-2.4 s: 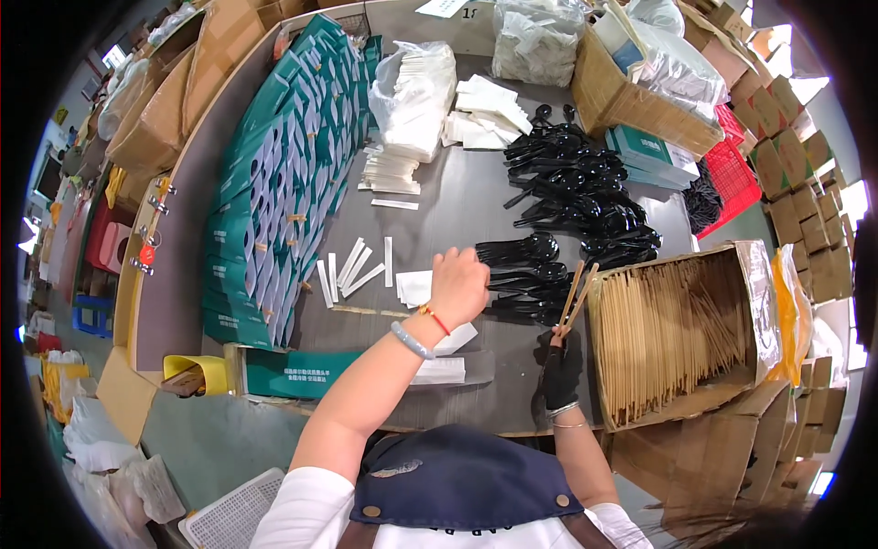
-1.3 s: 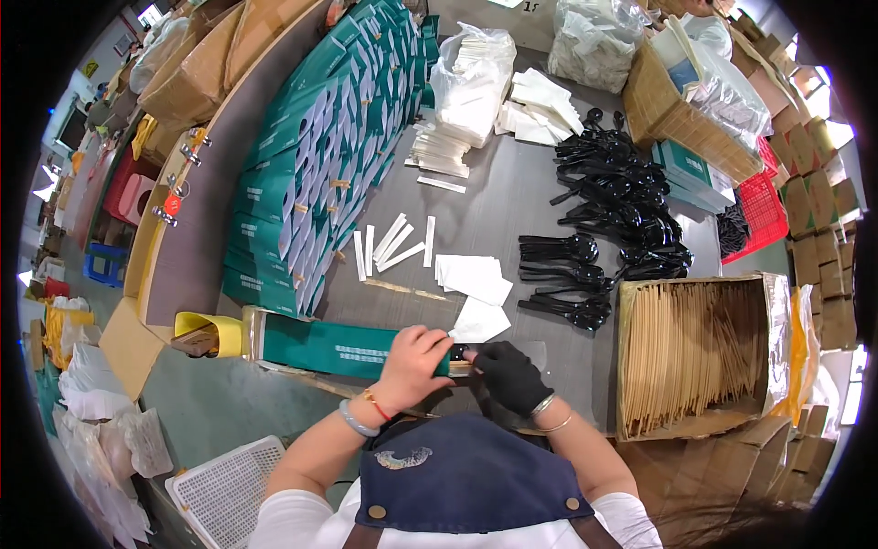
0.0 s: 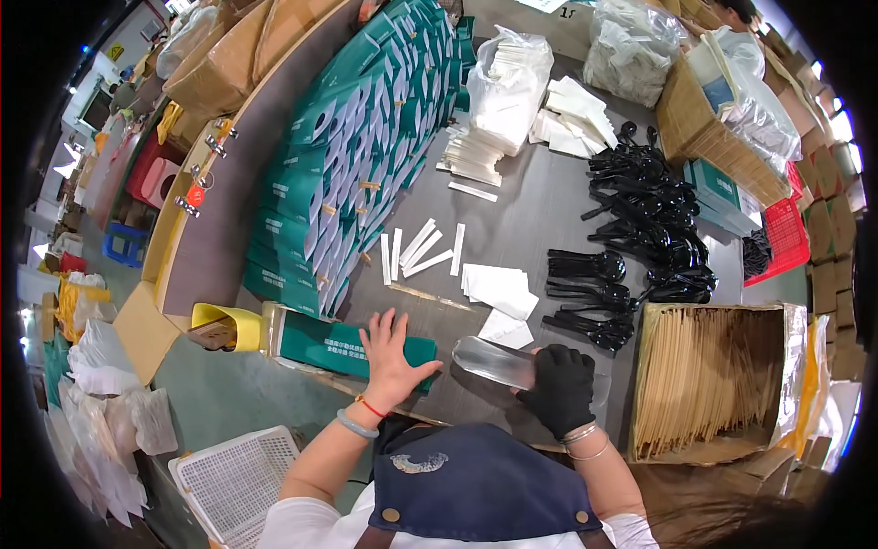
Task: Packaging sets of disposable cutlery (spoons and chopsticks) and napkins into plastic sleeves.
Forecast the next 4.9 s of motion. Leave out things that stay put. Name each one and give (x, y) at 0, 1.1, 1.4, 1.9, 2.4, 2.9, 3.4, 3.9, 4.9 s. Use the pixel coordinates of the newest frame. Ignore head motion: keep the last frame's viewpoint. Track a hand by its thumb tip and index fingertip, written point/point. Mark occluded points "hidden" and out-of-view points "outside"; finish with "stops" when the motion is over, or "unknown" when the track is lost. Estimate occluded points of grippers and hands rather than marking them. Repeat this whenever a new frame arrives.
metal guide scoop: (497, 362) (517, 382) (517, 382) (517, 382) (517, 382) (517, 382) (495, 372) (529, 342) (508, 403)
green cutlery sleeve: (354, 350) (359, 350) (359, 350) (359, 350) (359, 350) (364, 350) (373, 351) (291, 201) hidden
white folded napkin: (509, 332) (509, 332) (506, 328) (500, 372) (472, 373) hidden hidden hidden hidden
pair of wooden chopsticks: hidden hidden hidden (561, 308) (449, 363) (466, 376) hidden hidden hidden
black plastic spoon: hidden hidden (582, 328) (572, 330) (473, 356) (467, 362) hidden hidden hidden
left hand: (437, 364)/(408, 317) (485, 322)/(482, 319) (490, 342)/(487, 326) (479, 376)/(487, 364) (449, 400)/(463, 382) (442, 390)/(450, 349) (449, 384)/(472, 345) (330, 227)/(342, 214) (420, 274)/(413, 267)
right hand: (519, 391)/(536, 358) (686, 400)/(695, 398) (684, 401)/(694, 396) (590, 341)/(595, 332) (504, 371)/(504, 361) (488, 385)/(484, 369) (491, 380)/(504, 358) (546, 377)/(573, 344) (582, 363)/(604, 343)

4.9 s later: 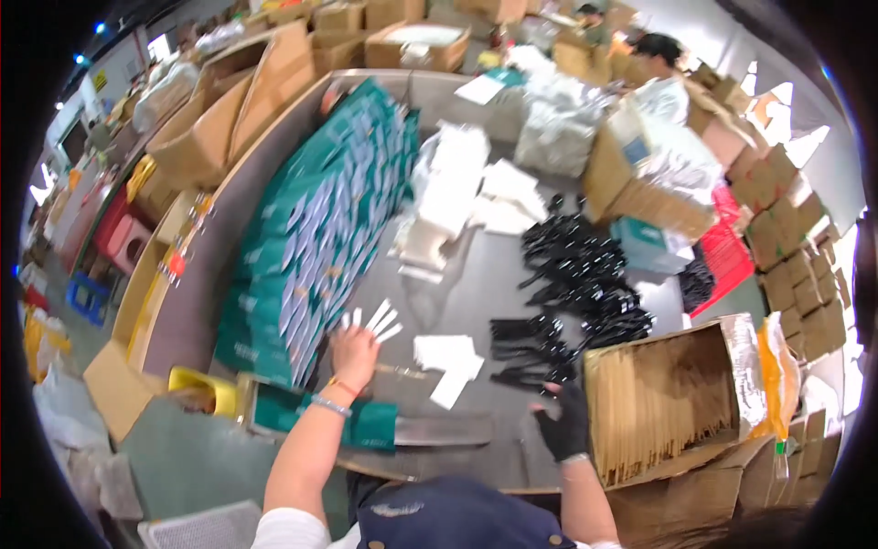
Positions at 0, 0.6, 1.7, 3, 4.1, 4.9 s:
metal guide scoop: (444, 431) (444, 431) (444, 431) (444, 431) (448, 385) (426, 414)
green cutlery sleeve: (336, 419) (336, 419) (336, 419) (323, 411) (265, 247) hidden
white folded napkin: (443, 350) (451, 343) (439, 429) (424, 430) hidden hidden
pair of wooden chopsticks: hidden hidden (479, 375) (449, 435) hidden hidden
black plastic spoon: hidden (532, 380) (508, 378) (447, 422) hidden hidden
left hand: (380, 346)/(373, 340) (433, 357)/(434, 352) (424, 425)/(423, 405) (390, 450)/(391, 409) (317, 269)/(335, 248) (400, 425)/(368, 384)
right hand: (534, 410)/(552, 389) (650, 422)/(650, 430) (521, 394)/(521, 383) (500, 439)/(484, 425) (487, 421)/(503, 386) (464, 450)/(469, 413)

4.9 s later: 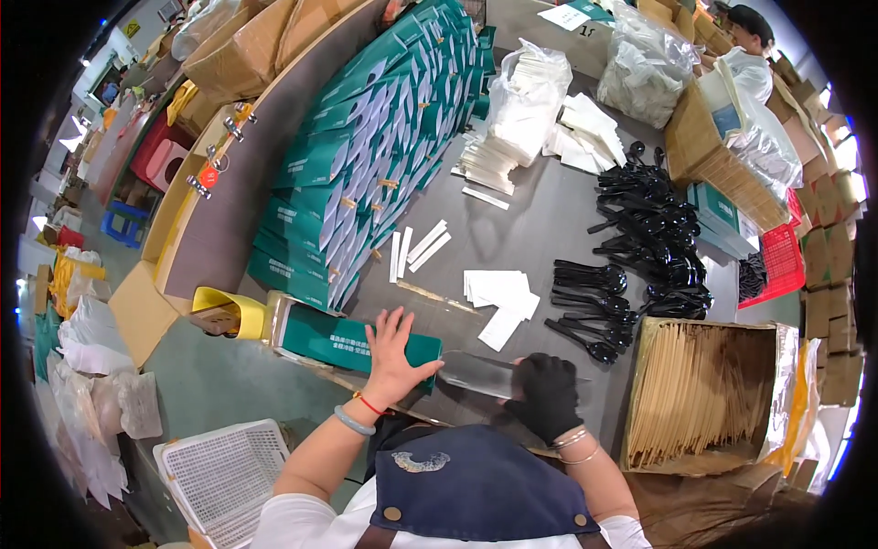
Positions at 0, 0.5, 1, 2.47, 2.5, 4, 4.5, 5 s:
metal guide scoop: (483, 375) (541, 400) (541, 400) (541, 400) (541, 400) (534, 342) (512, 356) (483, 379)
green cutlery sleeve: (357, 344) (365, 350) (365, 350) (365, 350) (365, 350) (293, 223) hidden hidden
black plastic spoon: hidden hidden (579, 343) (546, 344) (528, 351) hidden hidden hidden
white toothpick packet: (427, 240) (430, 238) (458, 298) hidden hidden hidden hidden hidden
left hand: (439, 365)/(411, 316) (423, 269)/(416, 265) (440, 302)/(441, 301) (457, 384)/(465, 367) (456, 391)/(465, 374) (391, 246)/(408, 240) (439, 342)/(435, 300) (442, 371)/(411, 320)
right hand: (501, 403)/(514, 364) (624, 382)/(645, 374) (676, 411)/(680, 408) (566, 364)/(566, 350) (550, 370)/(550, 358) (540, 387)/(568, 355) (531, 393)/(556, 359) (502, 407)/(518, 371)

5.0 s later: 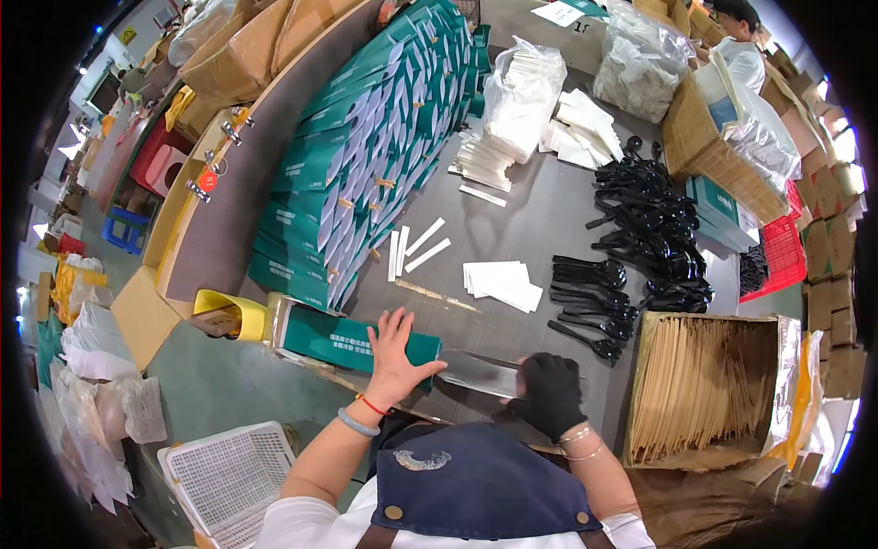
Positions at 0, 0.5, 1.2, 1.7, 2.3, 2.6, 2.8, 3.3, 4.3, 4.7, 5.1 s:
metal guide scoop: (483, 375) (495, 375) (495, 375) (495, 375) (495, 375) (495, 375) (495, 375) (495, 375) (512, 348) (487, 371) (484, 367)
green cutlery sleeve: (357, 344) (367, 348) (367, 348) (367, 348) (367, 348) (361, 345) (359, 345) (383, 348) hidden hidden hidden
white folded napkin: (498, 279) (498, 279) (508, 278) (487, 369) (473, 372) (473, 372) (466, 367) hidden hidden hidden hidden
pair of wooden chopsticks: hidden hidden (712, 370) (568, 316) (486, 355) (497, 364) (485, 377) hidden hidden hidden hidden
black plastic spoon: (586, 339) (586, 339) (586, 339) (569, 333) (475, 361) (487, 360) (484, 362) hidden hidden hidden hidden
left hand: (442, 368)/(410, 318) (418, 260)/(412, 256) (492, 298)/(494, 284) (459, 376)/(466, 360) (451, 390)/(461, 382) (430, 388)/(441, 352) (428, 387)/(439, 346) (458, 384)/(479, 344) (436, 339)/(429, 298) (442, 365)/(410, 312) (431, 269)/(419, 246)
right hand: (503, 403)/(518, 366) (630, 373)/(643, 365) (690, 404)/(700, 400) (591, 354)/(594, 343) (504, 366)/(508, 359) (537, 383)/(535, 367) (525, 390)/(516, 366) (478, 383)/(488, 367) (530, 386)/(555, 350) (506, 400)/(527, 362) (532, 365)/(552, 334)

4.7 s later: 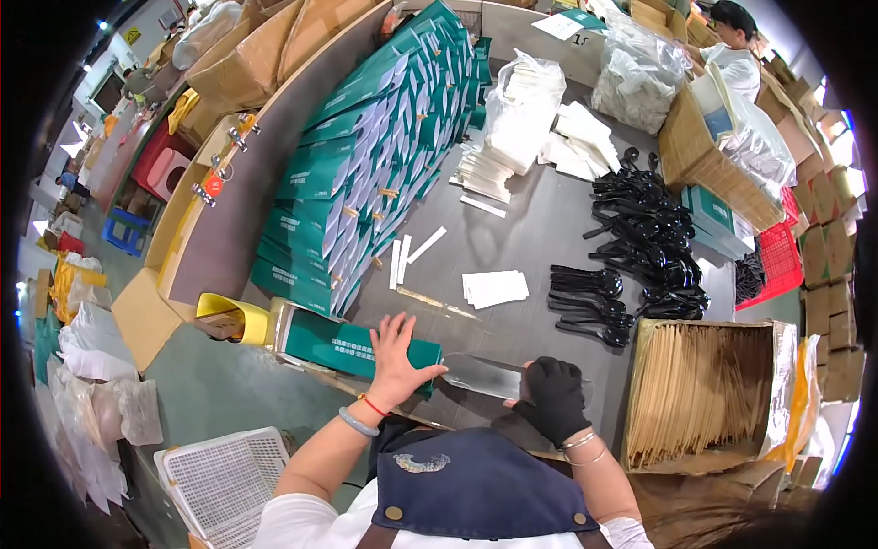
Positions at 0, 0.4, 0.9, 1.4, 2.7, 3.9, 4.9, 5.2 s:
metal guide scoop: (487, 377) (484, 374) (484, 374) (484, 374) (484, 374) (513, 349) (512, 385) (512, 385)
green cutlery sleeve: (357, 350) (366, 350) (366, 350) (366, 350) (377, 351) hidden hidden hidden
white folded napkin: (494, 287) (494, 287) (504, 286) (513, 315) hidden hidden hidden hidden
pair of wooden chopsticks: hidden hidden hidden (672, 371) (474, 369) hidden hidden hidden
black plastic spoon: hidden hidden (594, 333) (594, 333) (478, 361) hidden hidden hidden
white toothpick packet: (394, 265) (398, 247) hidden hidden hidden hidden hidden hidden
white toothpick packet: (403, 259) (403, 259) (403, 259) (403, 259) (403, 259) (403, 259) (428, 255) hidden
left hand: (443, 370)/(412, 318) (433, 276)/(422, 254) (483, 297)/(479, 283) (488, 325)/(481, 313) (452, 392)/(463, 351) (436, 346)/(427, 304) (425, 274)/(420, 274) (475, 300)/(474, 283)
right hand: (506, 405)/(527, 368) (531, 371)/(551, 340) (676, 419)/(685, 414) (669, 399)/(682, 389) (491, 388)/(481, 365) (529, 387)/(551, 352) (667, 396)/(675, 396) (676, 413)/(686, 409)

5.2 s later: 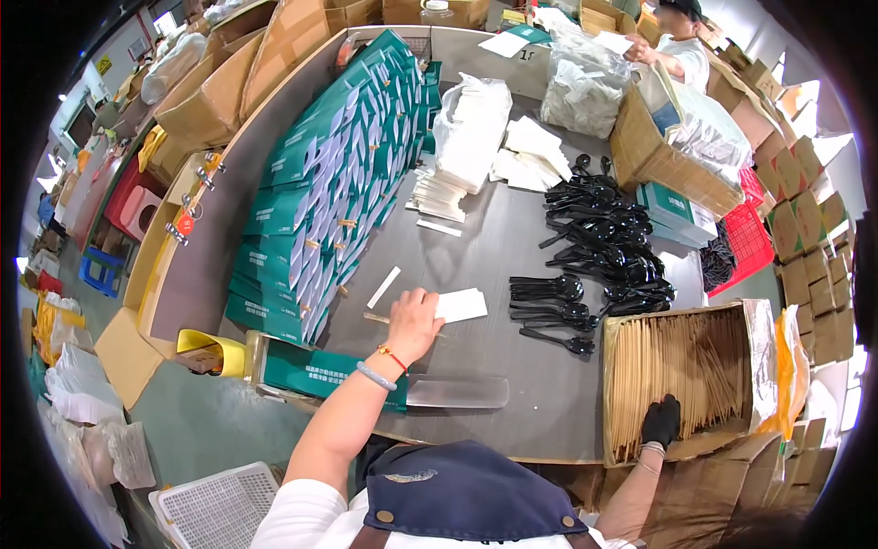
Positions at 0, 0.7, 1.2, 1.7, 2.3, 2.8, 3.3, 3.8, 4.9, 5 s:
metal guide scoop: (458, 393) (458, 393) (458, 393) (458, 393) (458, 393) (505, 346) (477, 368) (443, 393) (458, 392) (458, 392)
green cutlery sleeve: (329, 376) (329, 376) (329, 376) (331, 376) (353, 377) (259, 241) hidden hidden hidden hidden
white folded napkin: (460, 305) (459, 310) (458, 393) (442, 397) hidden hidden hidden hidden hidden hidden
pair of wooden chopsticks: hidden (555, 313) (520, 332) (459, 400) hidden hidden hidden hidden hidden hidden
pair of wooden chopsticks: hidden hidden hidden hidden hidden hidden hidden hidden (691, 373) (690, 353)
black plastic spoon: (557, 340) (557, 340) (567, 339) (453, 385) hidden hidden hidden hidden hidden hidden
left hand: (438, 319)/(436, 304) (445, 338)/(440, 325) (428, 418)/(440, 397) (404, 415)/(406, 377) (434, 403)/(450, 367) (346, 262)/(369, 256) (411, 380)/(397, 339) (415, 394)/(382, 348) (447, 321)/(439, 308) (453, 330)/(443, 318)
right hand: (657, 404)/(666, 399) (567, 351)/(576, 340) (550, 354)/(555, 349) (498, 408)/(487, 385) (447, 409)/(457, 381) (518, 393)/(538, 361) (499, 405)/(517, 371) (465, 416)/(473, 381) (675, 405)/(678, 401) (672, 393)/(676, 384)

